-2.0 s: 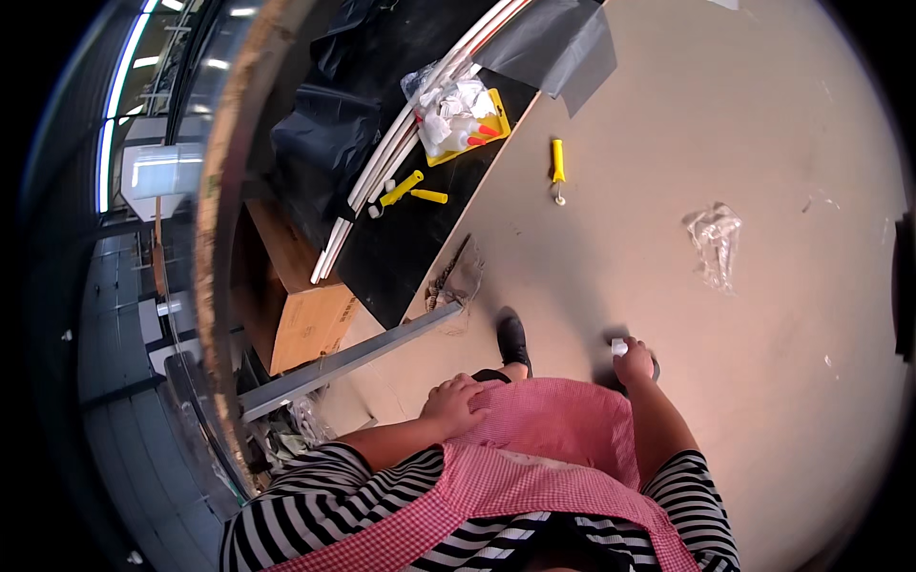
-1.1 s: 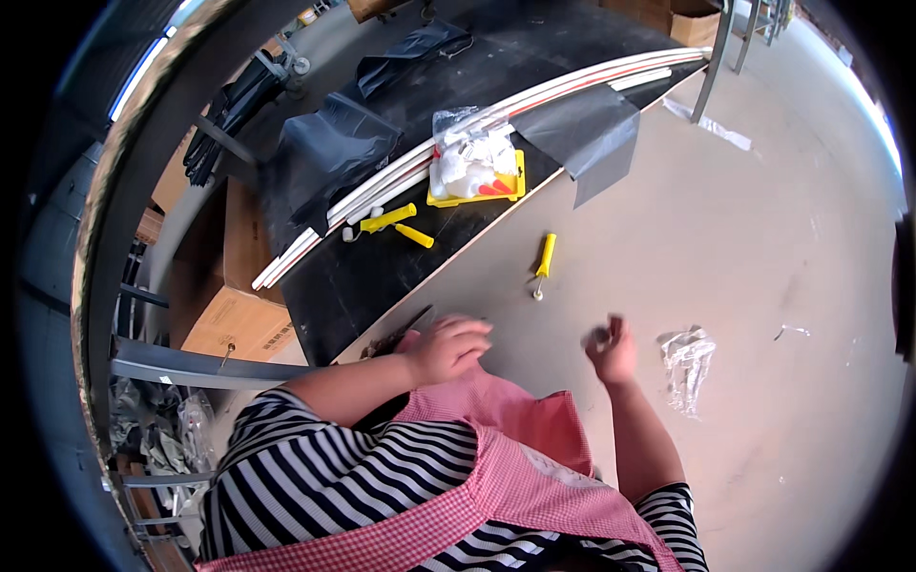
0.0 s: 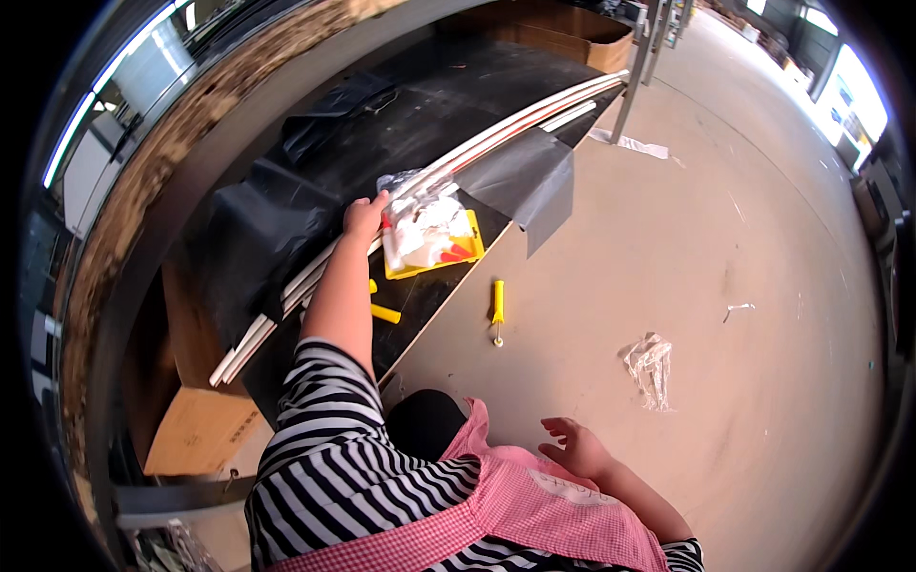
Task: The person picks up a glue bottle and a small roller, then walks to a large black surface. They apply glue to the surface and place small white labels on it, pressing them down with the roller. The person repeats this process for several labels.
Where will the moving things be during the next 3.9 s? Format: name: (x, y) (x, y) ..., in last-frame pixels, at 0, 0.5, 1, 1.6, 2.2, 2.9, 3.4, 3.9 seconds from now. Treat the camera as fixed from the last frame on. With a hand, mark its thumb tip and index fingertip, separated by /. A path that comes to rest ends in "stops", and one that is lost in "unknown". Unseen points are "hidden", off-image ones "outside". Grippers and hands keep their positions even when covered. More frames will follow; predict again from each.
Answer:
clear plastic bag of white labels: (422, 226) (431, 215) (399, 216) (366, 220) (551, 367) (602, 469) (616, 431) (567, 437)
small yellow-handled roller: (498, 310) (498, 310) (498, 310) (498, 310) (497, 310) (495, 310) (604, 327) (502, 344)
left hand: (383, 193)/(373, 203) (387, 186)/(382, 186) (346, 191)/(345, 193) (345, 235)/(340, 228) (529, 306)/(531, 319) (494, 345)/(494, 334) (559, 359)/(570, 352) (445, 379)/(453, 374)

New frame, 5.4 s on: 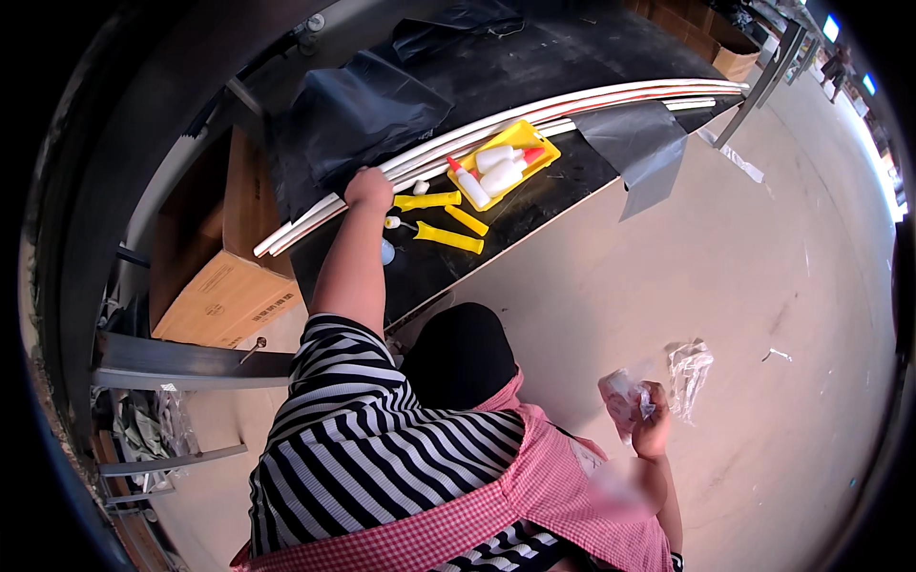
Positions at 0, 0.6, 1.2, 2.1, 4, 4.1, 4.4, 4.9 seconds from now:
small yellow-handled roller: (452, 212) (452, 212) (450, 190) (647, 357) (653, 358) stops
white glue bottle with red tip: (495, 157) (495, 157) (495, 157) (495, 157) (453, 139) (450, 141) (458, 156) (499, 160)
left hand: (394, 185)/(378, 182) (420, 184)/(411, 172) (434, 148)/(431, 127) (549, 231)/(550, 207) (458, 145)/(445, 129) (454, 147)/(443, 131) (466, 164)/(461, 146) (498, 174)/(485, 166)
right hand: (638, 413)/(638, 392) (634, 412)/(636, 391) (642, 404)/(639, 393) (621, 402)/(634, 392) (636, 401)/(638, 395) (636, 401)/(639, 395) (635, 405)/(638, 397) (633, 409)/(636, 399)

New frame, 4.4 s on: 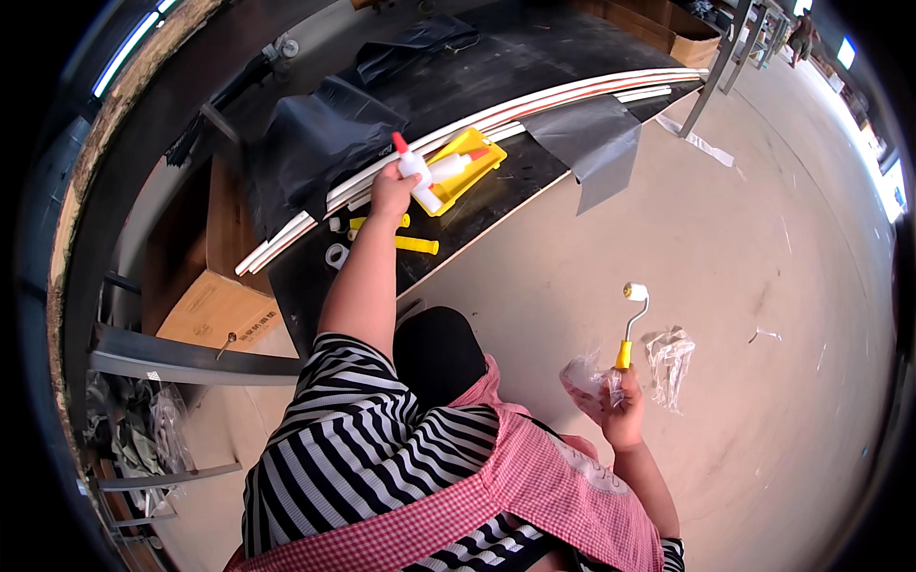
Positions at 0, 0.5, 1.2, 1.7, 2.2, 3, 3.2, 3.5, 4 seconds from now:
small white tape roll: (336, 256) (336, 256) (336, 256) (336, 256) (336, 256) (336, 256) (336, 256) (336, 256) (364, 267)
clear plastic bag of white labels: (588, 385) (589, 387) (586, 381) (587, 384) (588, 382) (587, 382) (588, 386) (592, 388) (615, 392)
small yellow-handled roller: (625, 346) (626, 348) (621, 344) (623, 344) (621, 344) (618, 344) (623, 344) (632, 345) (659, 348)
white glue bottle with red tip: (428, 200) (428, 200) (428, 200) (425, 171) (407, 169) (440, 164) (438, 175) (426, 189) (359, 247)
white glue bottle with red tip: (412, 166) (451, 167) (433, 177) (454, 180) (454, 180) (436, 182) (434, 176) (432, 166) (435, 175)
left hand: (424, 174)/(419, 158) (455, 181)/(444, 175) (430, 192)/(416, 190) (433, 180)/(423, 179) (401, 172)/(402, 165) (441, 176)/(433, 164) (437, 185)/(433, 167) (445, 200)/(431, 182) (371, 244)/(350, 238)
right hand: (604, 393)/(604, 384) (601, 396)/(602, 385) (601, 387)/(602, 383) (599, 389)/(603, 384) (602, 389)/(604, 383) (591, 394)/(601, 386) (591, 394)/(600, 386) (609, 390)/(608, 386) (637, 388)/(634, 385)

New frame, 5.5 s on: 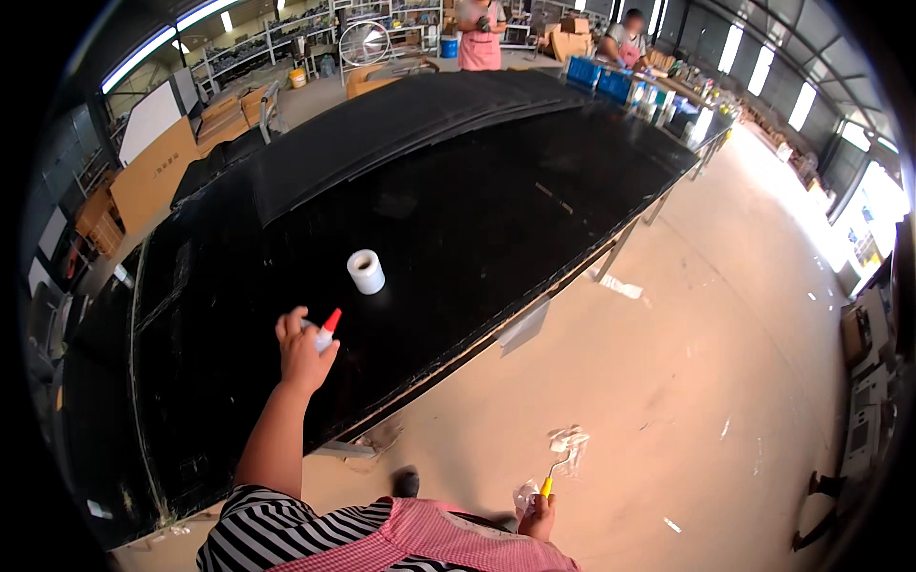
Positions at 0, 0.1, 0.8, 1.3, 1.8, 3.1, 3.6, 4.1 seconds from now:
clear plastic bag of white labels: (525, 500) (534, 493) (396, 527) (216, 565) hidden hidden hidden hidden
small yellow-handled roller: (548, 480) (562, 473) (424, 476) (191, 524) hidden hidden hidden hidden
white glue bottle with red tip: (325, 336) (331, 337) (232, 479) outside hidden hidden hidden hidden
left hand: (336, 346)/(321, 335) (339, 350)/(326, 338) (247, 482)/(238, 468) outside unknown
right hand: (529, 505)/(531, 497) (539, 500)/(540, 492) (404, 533)/(421, 509) (230, 565)/(213, 562) unknown

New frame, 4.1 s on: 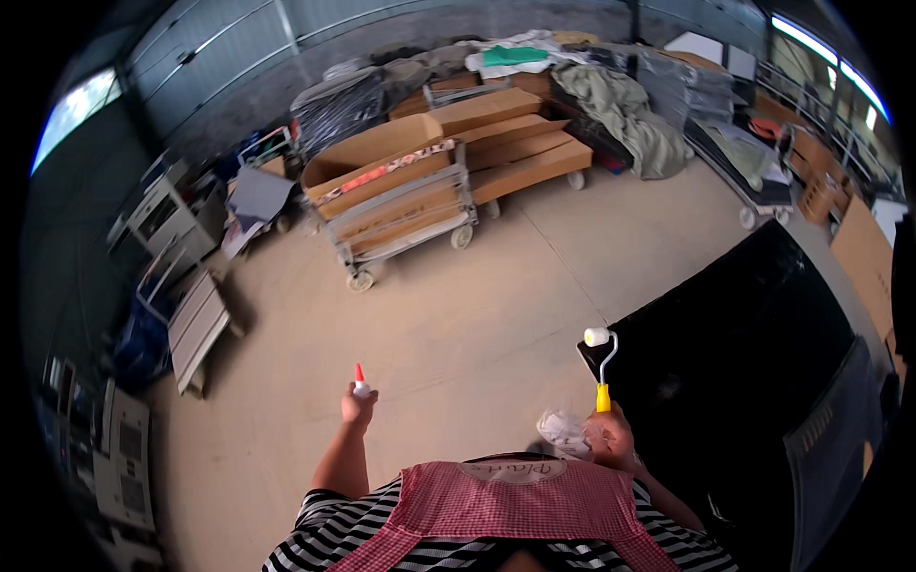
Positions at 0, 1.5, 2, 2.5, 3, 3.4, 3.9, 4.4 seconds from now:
clear plastic bag of white labels: (563, 430) (694, 214) (746, 202) (784, 211) (823, 228) (842, 279) (876, 338) hidden
small yellow-handled roller: (603, 388) (711, 212) (759, 206) (796, 216) (831, 234) (850, 290) (882, 349) hidden
white glue bottle with red tip: (361, 388) (581, 203) (660, 178) (732, 184) (801, 226) (842, 260) (831, 291) (883, 396)
left hand: (377, 396)/(367, 391) (586, 211)/(584, 210) (668, 182)/(667, 181) (732, 187)/(734, 187) (754, 210)/(755, 209) (840, 262)/(843, 262) (831, 292)/(829, 291) (881, 395)/(882, 397)
right hand: (586, 430)/(589, 424) (691, 220)/(697, 215) (752, 205)/(752, 208) (785, 212)/(788, 215) (829, 232)/(828, 236) (845, 284)/(845, 286) (874, 339)/(878, 339) unknown

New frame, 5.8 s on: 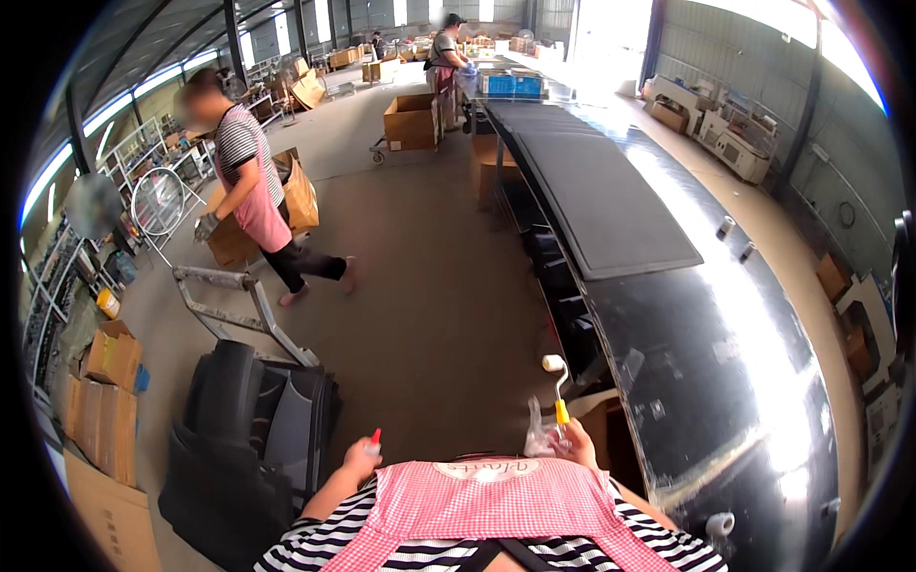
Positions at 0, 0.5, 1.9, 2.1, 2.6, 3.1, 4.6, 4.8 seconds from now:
clear plastic bag of white labels: (542, 435) (482, 268) (490, 121) (499, 112) (504, 98) (493, 91) (502, 100) (503, 102)
small yellow-handled roller: (560, 402) (499, 247) (510, 116) (522, 106) (520, 94) (508, 87) (518, 99) (519, 99)
white glue bottle with red tip: (372, 448) hidden (429, 141) (455, 111) (452, 102) (474, 97) (489, 95) (489, 95)
left hand: (382, 460)/(374, 446) (325, 392)/(319, 391) (430, 148)/(431, 145) (457, 118)/(459, 114) (453, 108)/(453, 106) (475, 101)/(476, 99) (483, 97)/(484, 93) (487, 104)/(493, 100)
right hand: (556, 436)/(561, 427) (502, 259)/(497, 262) (495, 124)/(498, 117) (507, 113)/(510, 108) (508, 98)/(509, 96) (500, 88)/(501, 89) (516, 96)/(519, 99) (512, 100)/(517, 103)

